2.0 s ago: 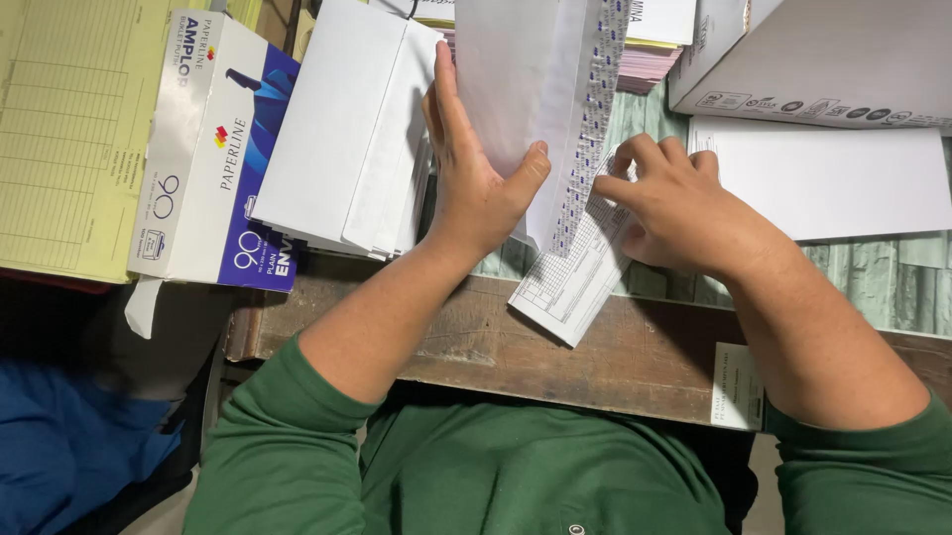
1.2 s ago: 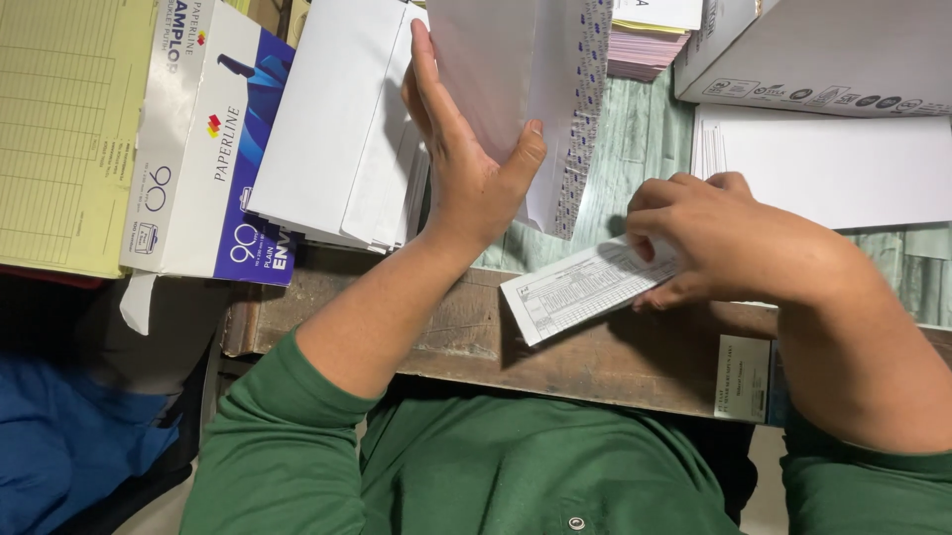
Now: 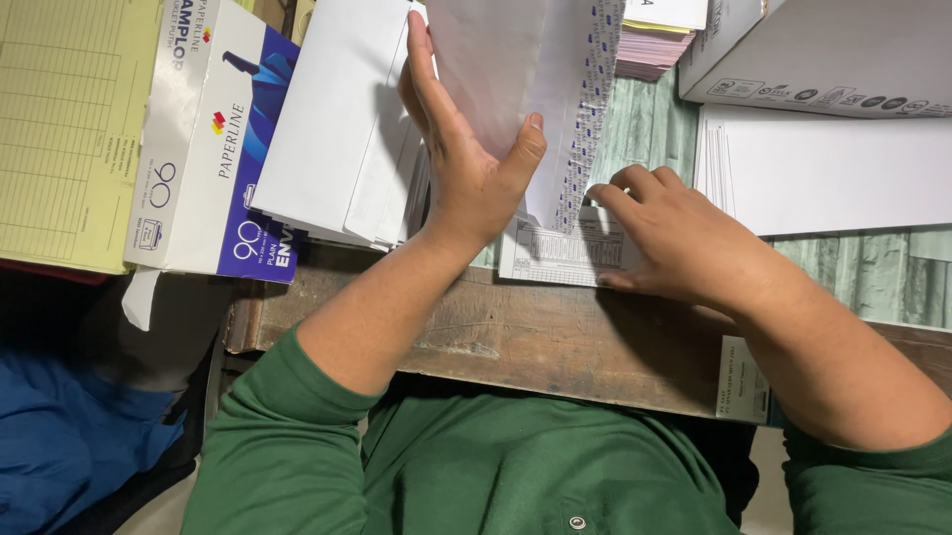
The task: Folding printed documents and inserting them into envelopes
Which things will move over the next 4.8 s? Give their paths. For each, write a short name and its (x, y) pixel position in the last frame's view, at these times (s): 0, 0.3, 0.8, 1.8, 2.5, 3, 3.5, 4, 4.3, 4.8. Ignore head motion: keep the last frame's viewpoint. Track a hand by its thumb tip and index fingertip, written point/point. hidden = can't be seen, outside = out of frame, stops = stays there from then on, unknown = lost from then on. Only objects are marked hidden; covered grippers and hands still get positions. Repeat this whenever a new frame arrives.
white envelope with patterned flap strip: (521, 77) (522, 77) (523, 77) (532, 79) (534, 77) (536, 83) (546, 83) (542, 80) stops
folded white form with printed table: (592, 250) (602, 269) (639, 223) (640, 224) (652, 213) (794, 80) (676, 101) (673, 104) stops
left hand: (537, 118)/(412, 24) (536, 117)/(414, 26) (534, 121)/(414, 27) (539, 120)/(423, 26) (538, 125)/(430, 26) (543, 127)/(431, 32) (568, 137)/(451, 33) (575, 138)/(447, 33) (576, 144)/(449, 35) (573, 146)/(434, 38)
right hand: (605, 285)/(594, 197) (605, 302)/(612, 232) (665, 248)/(667, 224) (643, 268)/(646, 180) (658, 235)/(660, 169) (783, 100)/(793, 47) (643, 133)/(671, 72) (634, 144)/(676, 70) (633, 142)/(677, 64) (637, 147)/(673, 84)

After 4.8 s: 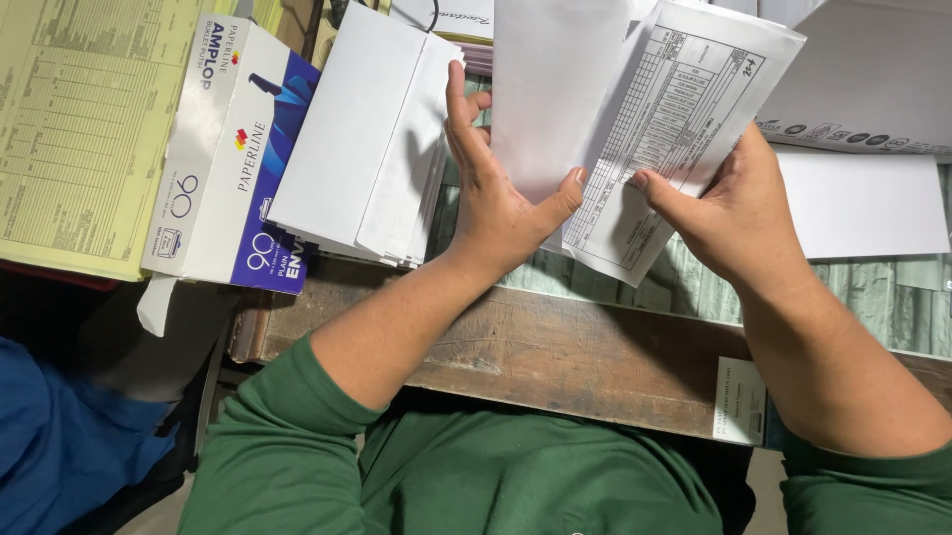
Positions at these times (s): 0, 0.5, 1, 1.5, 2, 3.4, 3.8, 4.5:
white envelope with patterned flap strip: (558, 107) (559, 109) (565, 113) (565, 114) (565, 111) (604, 155) (599, 175) (586, 226)
left hand: (580, 172)/(454, 71) (582, 183)/(450, 80) (585, 191)/(460, 84) (585, 190)/(460, 84) (587, 191)/(466, 83) (564, 167)/(550, 105) (576, 182)/(552, 106) (611, 269)/(614, 168)
right hand: (639, 175)/(673, 119) (681, 133)/(670, 153) (678, 141)/(691, 153) (683, 142)/(709, 177) (684, 141)/(709, 177) (639, 181)/(638, 149) (638, 184)/(626, 163) (667, 196)/(665, 156)

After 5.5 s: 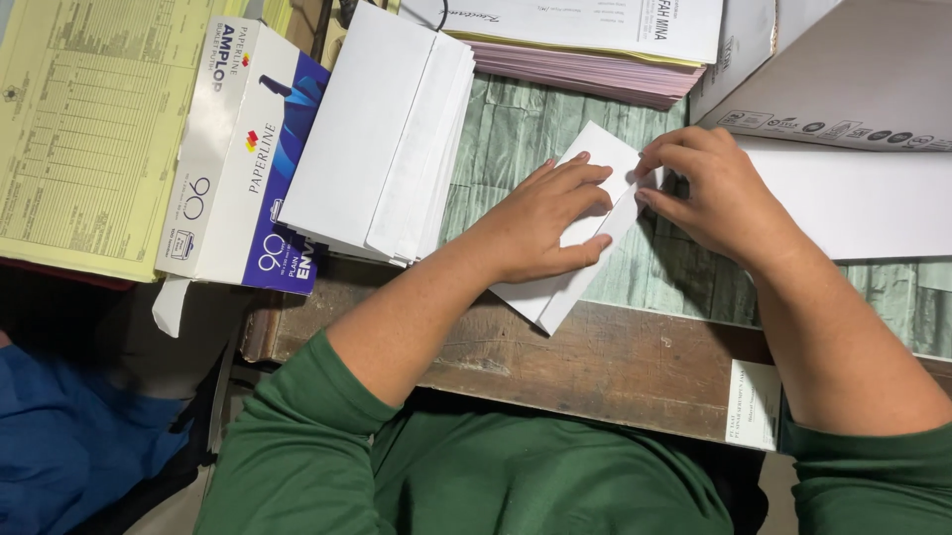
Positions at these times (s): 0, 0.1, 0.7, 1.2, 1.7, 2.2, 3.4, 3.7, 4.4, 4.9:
white envelope with patterned flap strip: (573, 229) (573, 230) (585, 228) (594, 179) (608, 160) (373, 140) stops
white CV. ARAFAH MINA letterhead sheet: (568, 21) (568, 21) (568, 21) (568, 21) (568, 21) (568, 21) outside outside outside outside
left hand: (606, 244)/(607, 216) (615, 284)/(611, 215) (590, 282)/(627, 167) (571, 166)/(538, 109) (537, 156)/(584, 175) (600, 322)/(585, 311) (608, 300)/(573, 296) stops
right hand: (637, 197)/(634, 182) (635, 191)/(634, 172) (644, 194)/(667, 153) (668, 157)/(690, 83) (642, 109)/(645, 115) (408, 145)/(409, 139) (655, 45)/(634, 23) (675, 26)/(647, 2) outside outside

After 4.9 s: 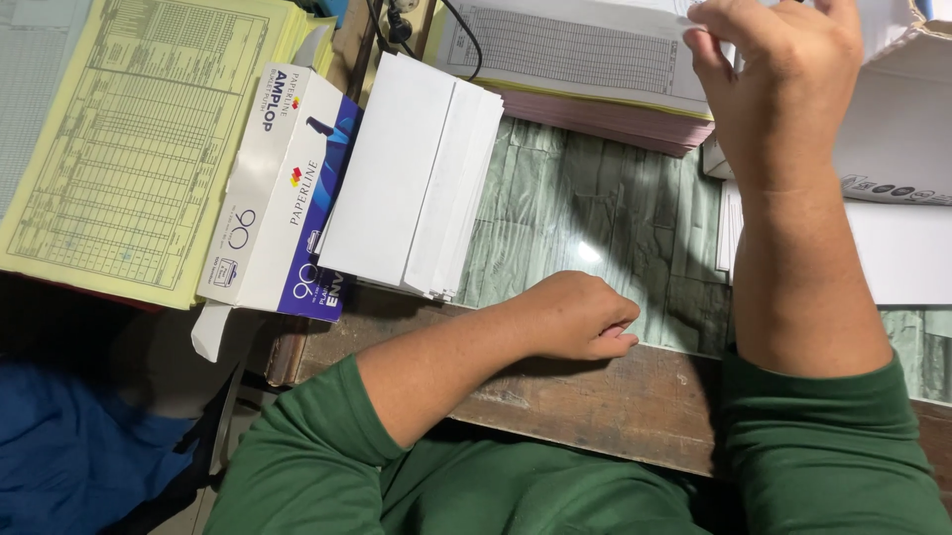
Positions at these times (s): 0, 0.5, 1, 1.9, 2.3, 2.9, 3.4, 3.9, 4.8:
white CV. ARAFAH MINA letterhead sheet: (602, 7) (608, 36) (696, 120) (724, 253) (701, 245) (661, 291) (614, 268) (607, 266) (602, 271)
left hand: (628, 341)/(595, 335) (630, 343)/(597, 337) (658, 419)/(631, 412) (662, 307)/(720, 294) (683, 318)/(715, 296) (617, 312)/(627, 264) (599, 286)/(610, 237) (598, 288)/(609, 245) (614, 314)/(616, 240)
right hand: (704, 32)/(702, 24) (674, 87)/(696, 81) (869, 148)/(939, 56) (903, 199)/(875, 176) (788, 254)/(783, 208) (778, 262)/(806, 258) (691, 315)/(672, 279) (623, 283)/(631, 251) (645, 306)/(651, 249)

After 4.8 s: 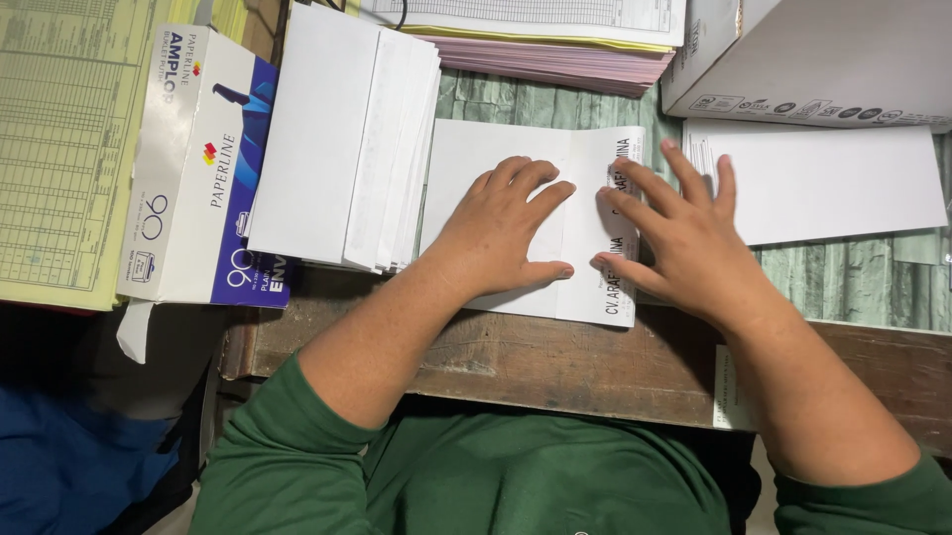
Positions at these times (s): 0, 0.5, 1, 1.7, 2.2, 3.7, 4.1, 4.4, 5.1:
right hand: (602, 259)/(604, 198) (623, 296)/(625, 182) (623, 301)/(625, 184) (623, 297)/(629, 179) (616, 229)/(637, 152) (618, 214)/(627, 160) (629, 261)/(632, 205) (658, 317)/(627, 271) (617, 218)/(621, 164)

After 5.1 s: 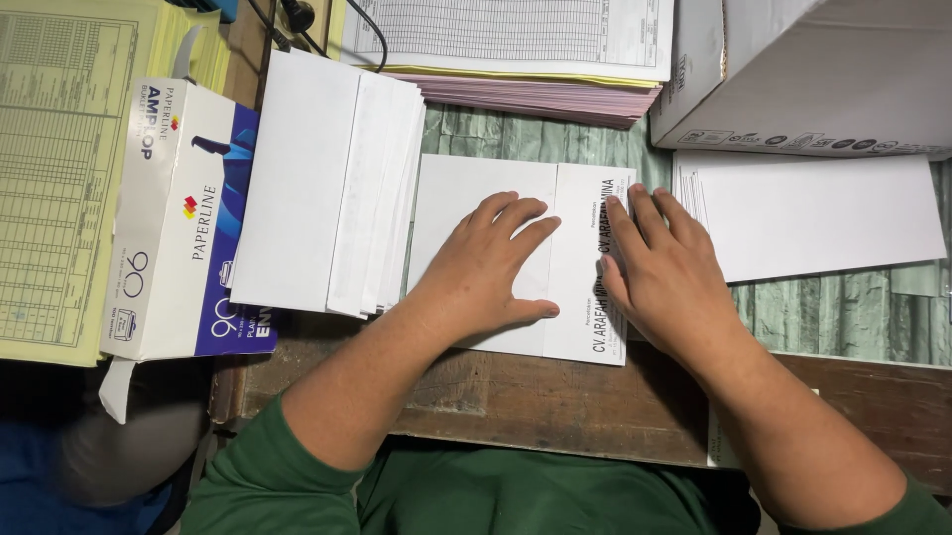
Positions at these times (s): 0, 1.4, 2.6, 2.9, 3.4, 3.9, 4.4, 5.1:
white CV. ARAFAH MINA letterhead sheet: (540, 263) (541, 267) (619, 275) (595, 272) (580, 250) (569, 272) (559, 254) (551, 253)
left hand: (552, 312)/(551, 226) (553, 321)/(541, 214) (583, 314)/(595, 248) (565, 316)/(577, 252) (567, 325)/(566, 238) (543, 275)/(567, 201) (557, 302)/(559, 213) (535, 309)/(539, 210)
right hand: (607, 258)/(611, 203) (619, 271)/(650, 194) (662, 288)/(685, 273) (646, 278)/(632, 259) (614, 292)/(589, 246) (596, 300)/(588, 268) (602, 302)/(607, 229) (587, 310)/(598, 217)

